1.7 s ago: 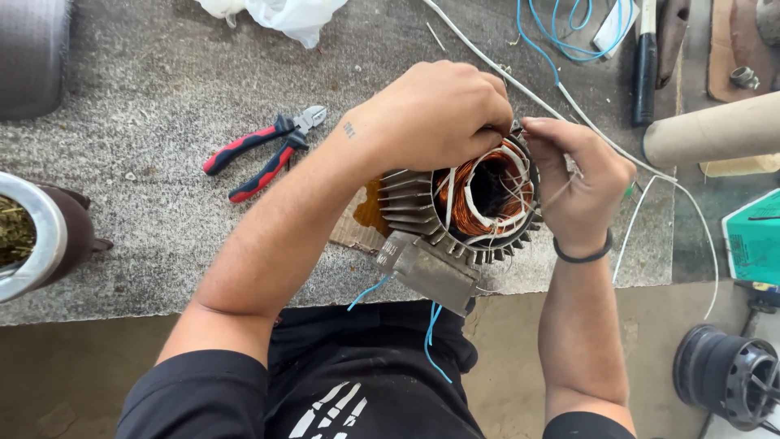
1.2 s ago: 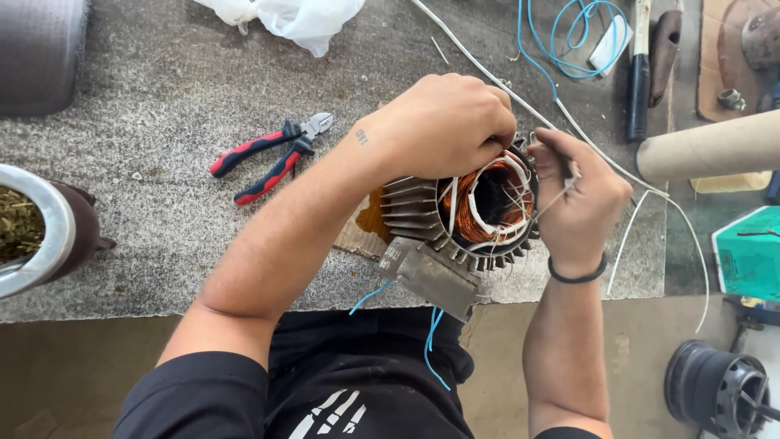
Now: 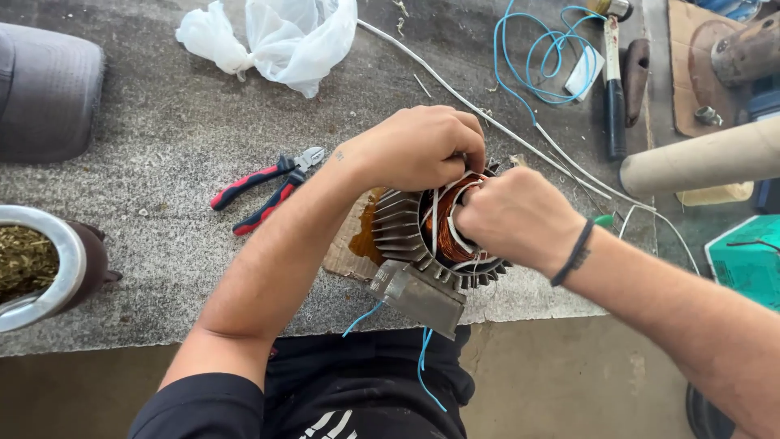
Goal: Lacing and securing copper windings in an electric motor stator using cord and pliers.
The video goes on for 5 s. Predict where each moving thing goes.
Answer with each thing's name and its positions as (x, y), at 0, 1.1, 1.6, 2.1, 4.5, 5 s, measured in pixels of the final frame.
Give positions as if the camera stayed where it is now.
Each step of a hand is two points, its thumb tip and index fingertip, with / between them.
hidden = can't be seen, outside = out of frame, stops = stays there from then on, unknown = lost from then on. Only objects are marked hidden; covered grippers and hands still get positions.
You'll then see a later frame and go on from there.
finned motor stator with copper windings: (448, 226) (461, 225) (458, 222) (463, 225) (447, 218) (470, 225)
thin white lacing cord: (478, 256) (509, 231) (482, 252) (534, 142) hidden hidden
left hand: (457, 166)/(469, 175) (492, 253)/(468, 251) (502, 240)/(477, 239) (506, 246)/(472, 252) (489, 228)/(511, 180) (481, 310)/(498, 316)
right hand: (479, 208)/(488, 228) (528, 244)/(531, 219) (584, 205)/(571, 221) (571, 118)/(543, 111) unknown

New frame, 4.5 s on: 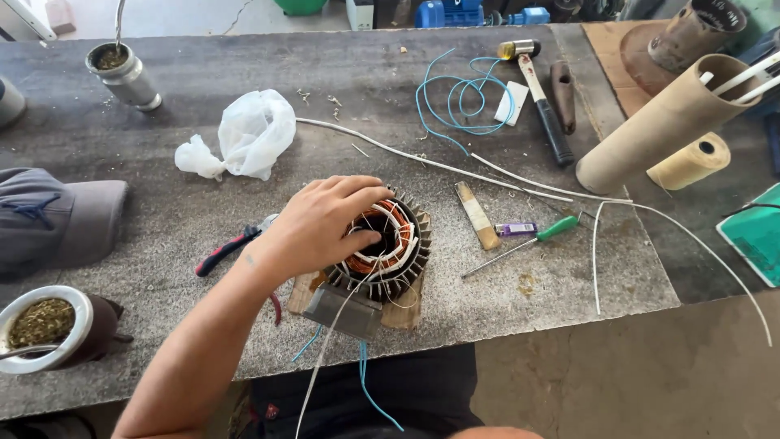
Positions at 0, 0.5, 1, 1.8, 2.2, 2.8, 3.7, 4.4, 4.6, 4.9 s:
thin white lacing cord: hidden hidden (308, 363) (319, 344) (300, 346) (268, 332) (289, 347) (321, 272) (304, 277) (367, 325)
orange wire lacing needle: hidden hidden hidden (319, 298) (339, 320) (295, 308) (283, 343) (261, 353) (346, 281) (359, 240)
left hand: (378, 239)/(386, 196) (359, 303)/(377, 307) (301, 324)/(335, 328) (259, 365)/(289, 322) (294, 216)/(312, 186) (405, 225)/(409, 215) (398, 215)/(402, 213) (390, 200)/(388, 197) (352, 208)/(368, 207) (352, 202)/(332, 183)

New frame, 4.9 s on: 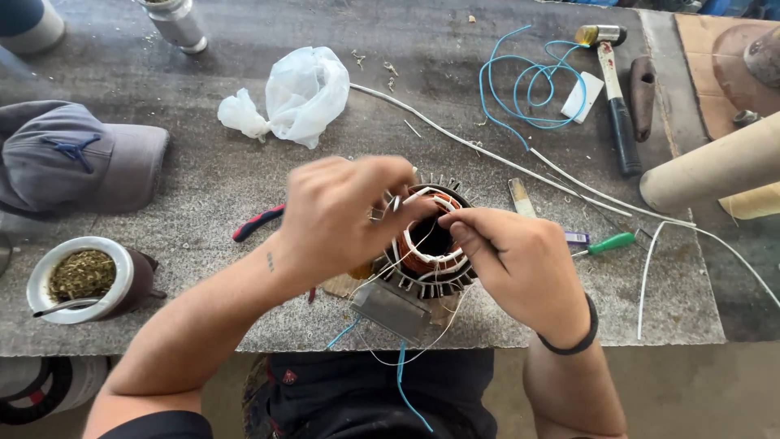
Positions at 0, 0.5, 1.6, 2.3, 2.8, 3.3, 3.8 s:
thin white lacing cord: (433, 341) (423, 321) (438, 313) (392, 263) (383, 266) (372, 274) (372, 271)
orange wire lacing needle: (435, 249) (466, 181) (474, 189) (457, 196) (448, 186) (441, 187) (443, 174)
left hand: (436, 208)/(417, 183) (423, 178)/(420, 156) (377, 273)/(370, 258) (370, 278)/(364, 279) (363, 286)/(361, 279) (343, 306)/(351, 297) (344, 318)/(339, 319)
right hand: (457, 230)/(446, 219) (514, 216)/(540, 194) (494, 235)/(508, 252) (473, 216)/(492, 226) (449, 170)/(469, 166) (444, 170)/(444, 171) (445, 156)/(456, 172)

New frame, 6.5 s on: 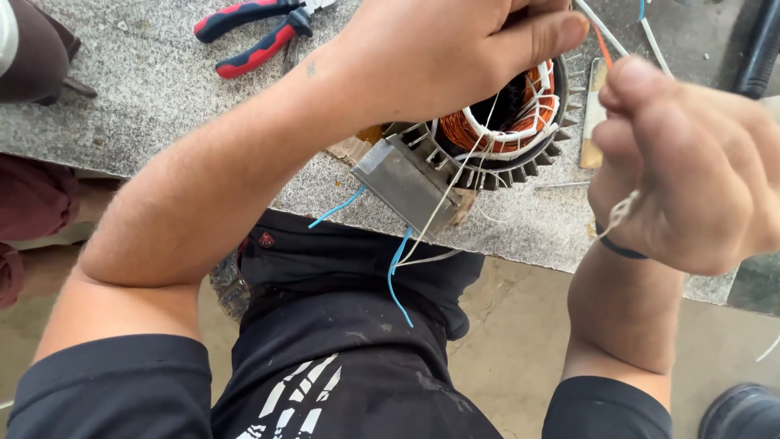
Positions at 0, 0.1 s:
right hand: (631, 113)/(669, 89) (625, 120)/(695, 111)

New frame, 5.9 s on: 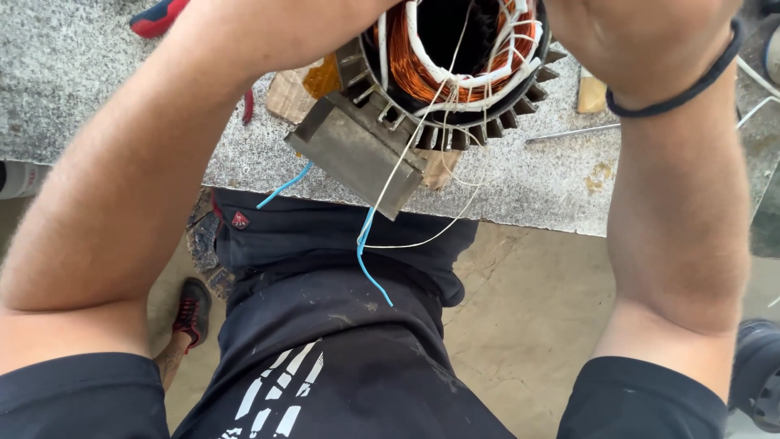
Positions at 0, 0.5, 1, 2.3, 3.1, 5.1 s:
finned motor stator with copper windings: hidden hidden (478, 51) outside outside outside

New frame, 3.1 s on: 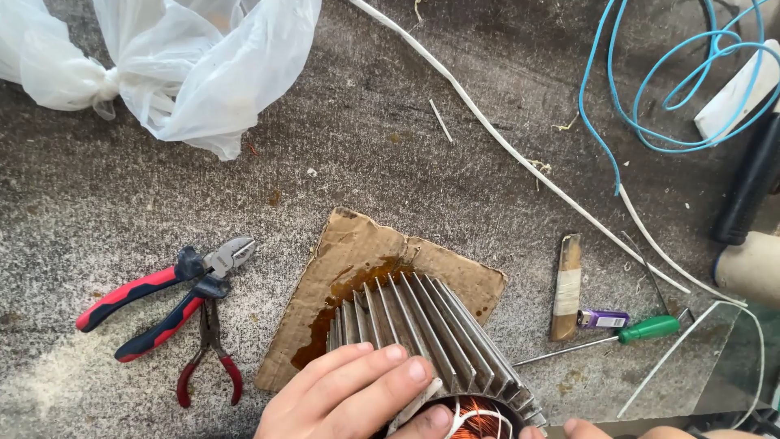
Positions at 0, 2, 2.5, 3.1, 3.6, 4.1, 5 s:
finned motor stator with copper windings: (433, 372) (429, 399) (429, 398) (424, 408) outside outside (441, 426)
thin white lacing cord: hidden hidden hidden (472, 426) outside outside outside
left hand: (443, 408)/(458, 409) outside outside outside outside outside (442, 392)/(427, 405)

